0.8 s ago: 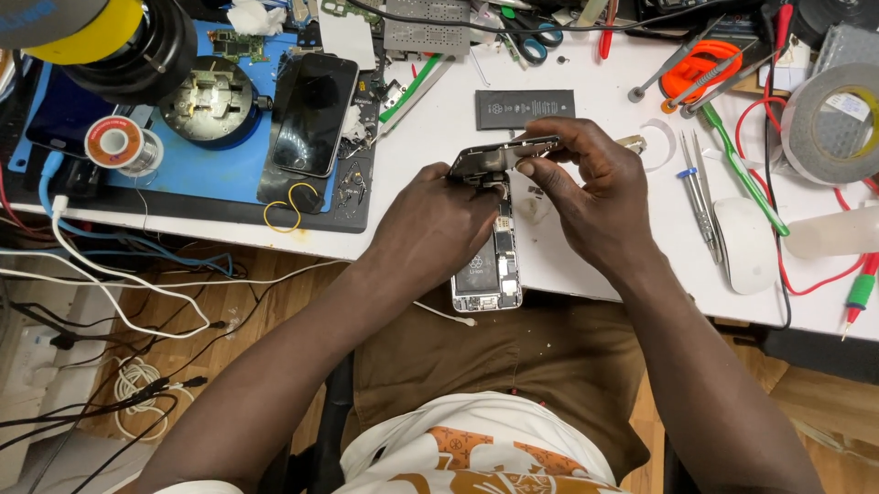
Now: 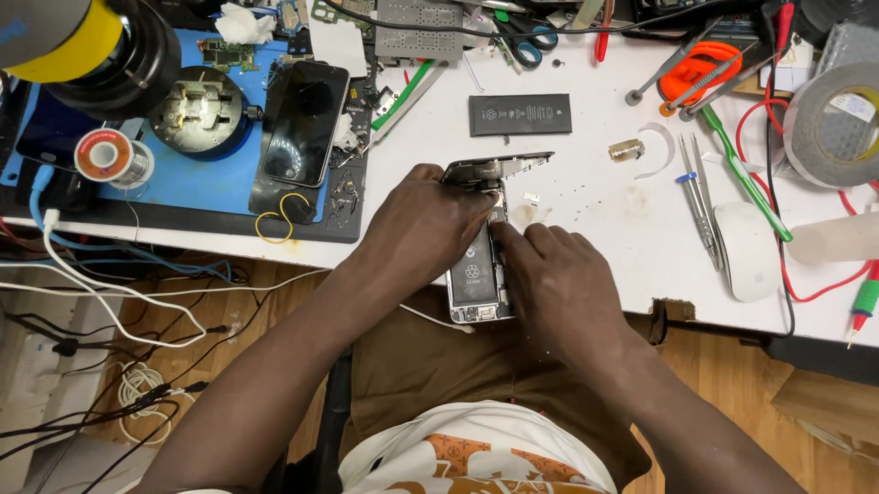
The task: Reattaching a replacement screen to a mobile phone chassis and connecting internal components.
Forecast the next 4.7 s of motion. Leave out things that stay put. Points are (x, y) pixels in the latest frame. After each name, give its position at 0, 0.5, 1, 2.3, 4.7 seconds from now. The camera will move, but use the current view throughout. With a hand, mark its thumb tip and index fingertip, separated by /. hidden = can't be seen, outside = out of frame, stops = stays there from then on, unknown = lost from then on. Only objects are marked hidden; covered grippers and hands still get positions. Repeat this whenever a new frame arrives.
left hand: (483, 207)/(491, 207) (477, 206)/(500, 195) (474, 200)/(497, 190) stops
right hand: (508, 256)/(499, 230) (508, 253)/(495, 209) (510, 248)/(499, 218) (542, 253)/(537, 234) unknown

